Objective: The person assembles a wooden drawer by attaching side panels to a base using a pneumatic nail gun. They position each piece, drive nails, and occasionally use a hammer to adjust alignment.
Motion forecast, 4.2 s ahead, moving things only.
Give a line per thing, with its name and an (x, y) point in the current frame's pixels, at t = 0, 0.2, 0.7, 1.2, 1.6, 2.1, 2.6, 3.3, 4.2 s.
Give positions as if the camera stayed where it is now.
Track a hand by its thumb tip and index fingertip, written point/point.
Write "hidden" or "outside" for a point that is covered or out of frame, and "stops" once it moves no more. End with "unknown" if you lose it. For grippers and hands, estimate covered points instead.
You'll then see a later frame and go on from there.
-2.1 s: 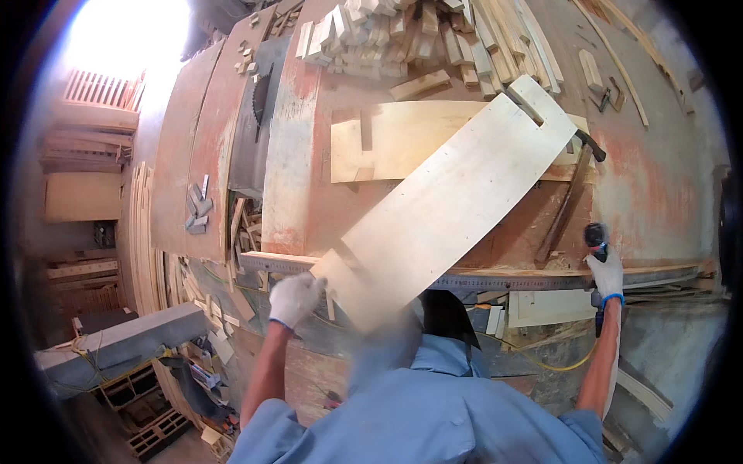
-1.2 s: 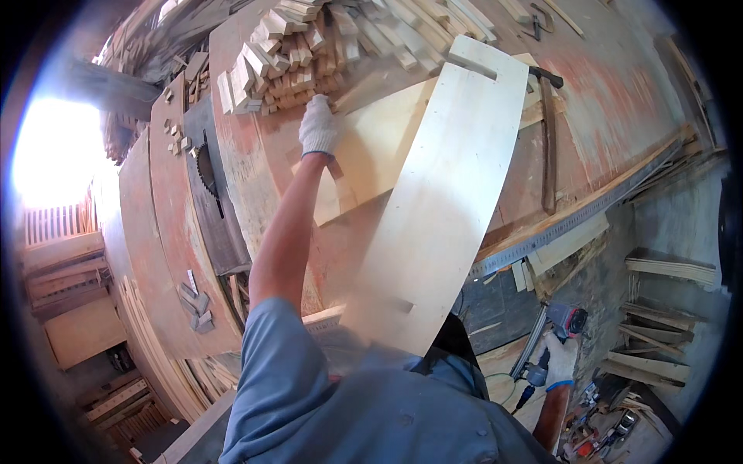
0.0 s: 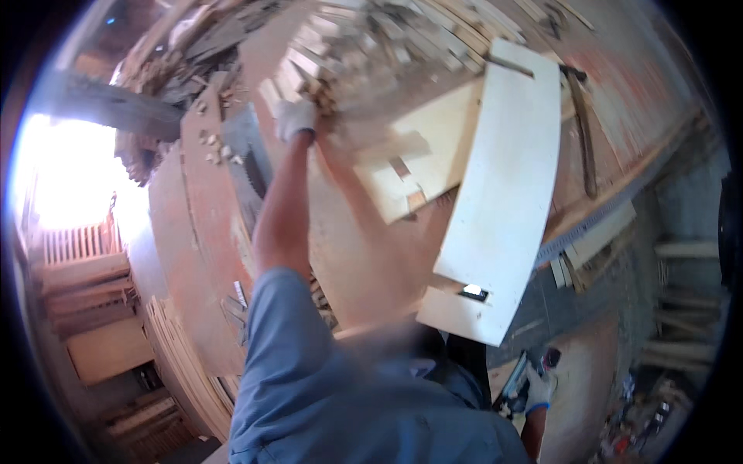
gray and red pneumatic nail gun: (543, 364) (537, 363) (532, 363) (516, 345) (516, 353) (514, 357) (521, 359) (489, 378) (505, 375)
short wooden strip: (273, 95) (276, 95) (321, 221) (408, 269) (434, 280) (447, 288) (452, 291) (445, 292) (447, 299)
left hand: (301, 92)/(276, 92) (295, 98)/(277, 98) (300, 244)/(294, 223) (375, 280)/(376, 256) (400, 286)/(408, 264) (412, 291)/(420, 279) (423, 298)/(428, 281) (425, 303)/(433, 292) (422, 302)/(426, 291)
right hand: (530, 367)/(531, 362) (523, 366)/(522, 366) (517, 371)/(518, 369) (500, 362)/(499, 362) (500, 370)/(499, 368) (495, 374)/(497, 364) (500, 376)/(505, 365) (468, 392)/(472, 388) (482, 392)/(487, 383)

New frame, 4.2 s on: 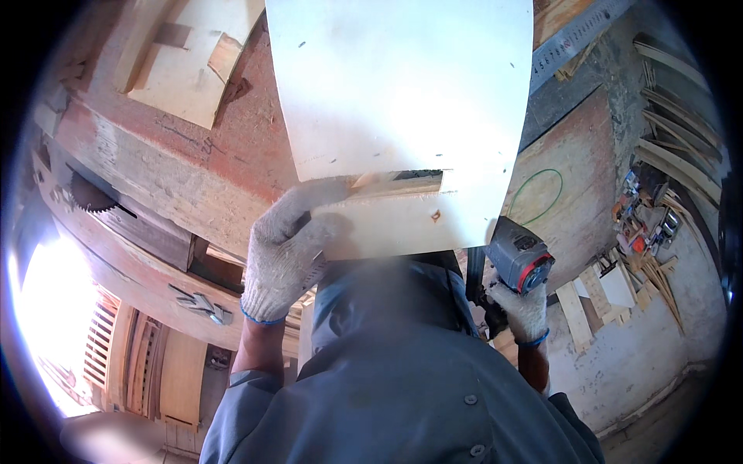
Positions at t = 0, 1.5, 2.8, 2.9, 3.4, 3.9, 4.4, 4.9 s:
gray and red pneumatic nail gun: (517, 256) (546, 234) (547, 233) (548, 233) (575, 253) (565, 285) (557, 241) (556, 237)
short wooden strip: (381, 190) (292, 207) (313, 201) (320, 199) (322, 203) (347, 203) (319, 213) (310, 218)
left hand: (336, 223)/(339, 192) (321, 210)/(343, 185) (331, 213)/(340, 186) (326, 215)/(337, 186) (343, 221)/(342, 182) (338, 222)/(336, 183) (344, 222)/(342, 184) (344, 220)/(345, 184)
right hand: (491, 290)/(494, 272) (520, 260)/(522, 252) (515, 265)/(526, 243) (519, 263)/(528, 243) (538, 287)/(551, 266) (525, 313)/(537, 292) (510, 312)/(523, 277) (512, 301)/(525, 273)

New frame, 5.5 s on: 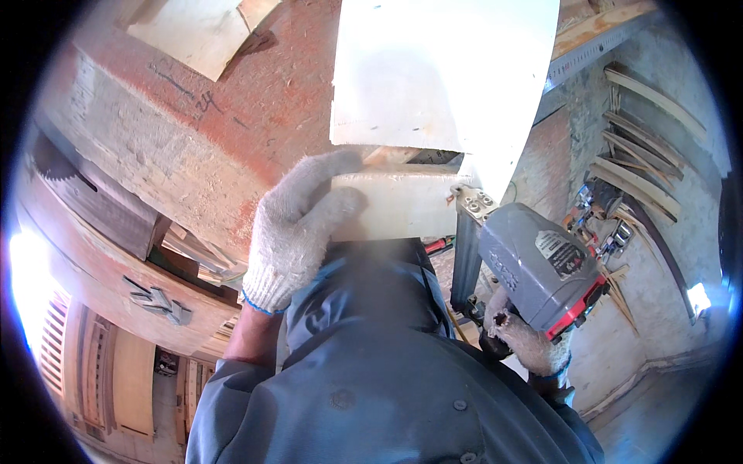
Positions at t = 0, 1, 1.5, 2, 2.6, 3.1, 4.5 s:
gray and red pneumatic nail gun: (537, 267) (492, 256) (462, 260) (444, 271) (498, 253) (508, 224) (521, 222)
short wooden strip: (397, 169) (390, 192) (382, 194) (376, 187) (426, 209) (426, 209) hidden
short wooden strip: outside outside outside outside outside outside (301, 205)
left hand: (354, 200)/(355, 164) (351, 190)/(341, 151) (344, 197)/(335, 170) (344, 199)/(338, 184) (366, 200)/(354, 205) (235, 67)/(219, 44) (252, 217)/(230, 186)
right hand: (480, 324)/(485, 301) (453, 309)/(466, 288) (424, 317)/(429, 288) (417, 325)/(417, 309) (458, 298)/(469, 280) (479, 262)/(484, 262) (487, 255)/(487, 245)

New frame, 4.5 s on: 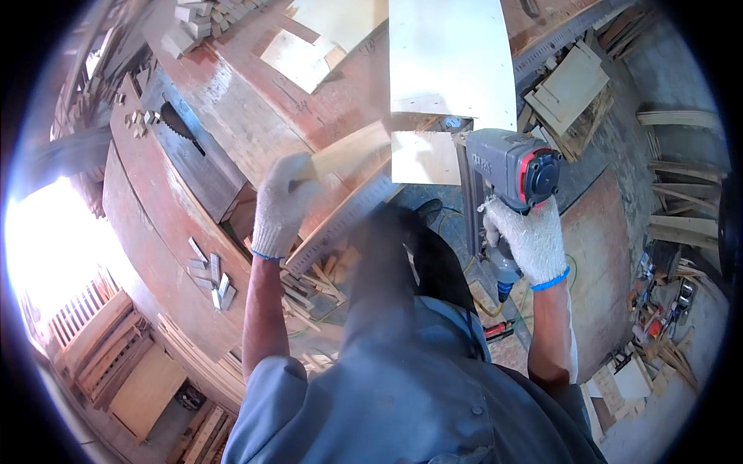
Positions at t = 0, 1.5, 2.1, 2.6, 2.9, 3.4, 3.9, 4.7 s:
gray and red pneumatic nail gun: (511, 169) (541, 217) (539, 212) (543, 201) (544, 198) (542, 196) (538, 193) (555, 227)
short wooden strip: (346, 152) (340, 168) (364, 169) (356, 185) (346, 186) (353, 182) hidden hidden
left hand: (315, 183)/(305, 159) (311, 188)/(315, 157) (372, 189)/(364, 152) (388, 191)/(378, 161) (374, 191)/(364, 157) (379, 184)/(366, 151) (381, 183)/(368, 150) (368, 171)/(365, 141)
right hand: (491, 205)/(491, 200) (530, 231)/(521, 221) (527, 230)/(520, 219) (529, 220)/(520, 207) (532, 219)/(522, 204) (527, 217)/(521, 203) (525, 215)/(517, 203) (541, 248)/(537, 234)

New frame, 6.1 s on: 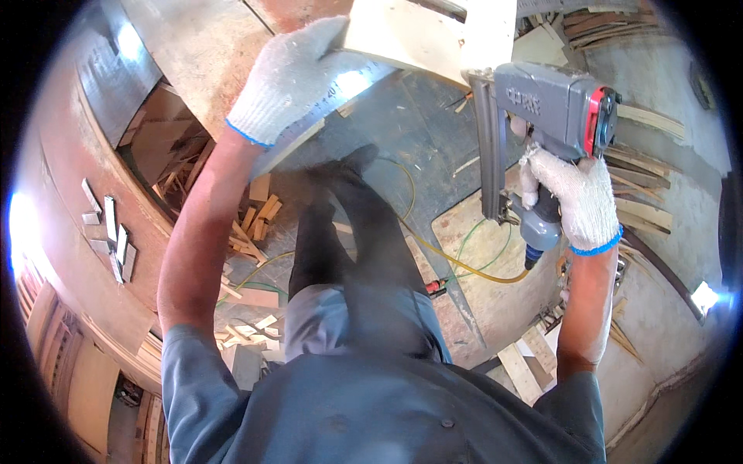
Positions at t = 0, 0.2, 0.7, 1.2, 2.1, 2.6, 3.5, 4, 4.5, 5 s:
gray and red pneumatic nail gun: (550, 111) (549, 110) (548, 104) (548, 104) (551, 104) (549, 107) (537, 83) (534, 83) (535, 84) (533, 89)
left hand: (351, 57)/(346, 25) (356, 64)/(351, 33) (364, 65)/(355, 27) (356, 59)/(354, 23) (340, 41)/(343, 15) (350, 53)/(345, 21) (356, 57)/(353, 25) (350, 57)/(356, 38) (344, 60)/(357, 44) (351, 45)/(360, 25)
right hand: (530, 153)/(520, 131) (534, 154)/(524, 133) (535, 141)/(524, 132) (531, 147)/(520, 134) (533, 153)/(522, 131) (533, 149)/(523, 136) (521, 137)/(510, 119) (516, 137)/(504, 116) (519, 139)/(505, 117) (516, 144)/(505, 119)

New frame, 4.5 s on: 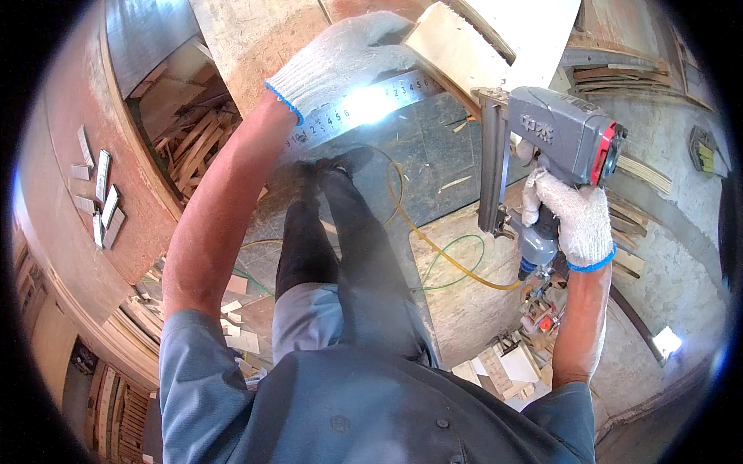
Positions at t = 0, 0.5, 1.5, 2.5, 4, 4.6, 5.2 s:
gray and red pneumatic nail gun: (560, 136) (555, 139) (492, 203) (511, 202) (529, 148) (525, 154) (528, 143)
short wooden strip: (445, 84) (446, 83) (438, 85) (428, 78) hidden hidden hidden
left hand: (388, 66)/(402, 53) (401, 54)/(410, 37) (412, 31)/(404, 37) (407, 31)/(397, 37) (399, 23)/(387, 25) (403, 25)/(394, 33) (416, 52)/(390, 70)
right hand: (536, 179)/(526, 156) (531, 182)/(524, 158) (460, 226)/(460, 210) (471, 228)/(475, 210) (504, 182)/(500, 173) (499, 185)/(495, 190) (501, 176)/(498, 169)

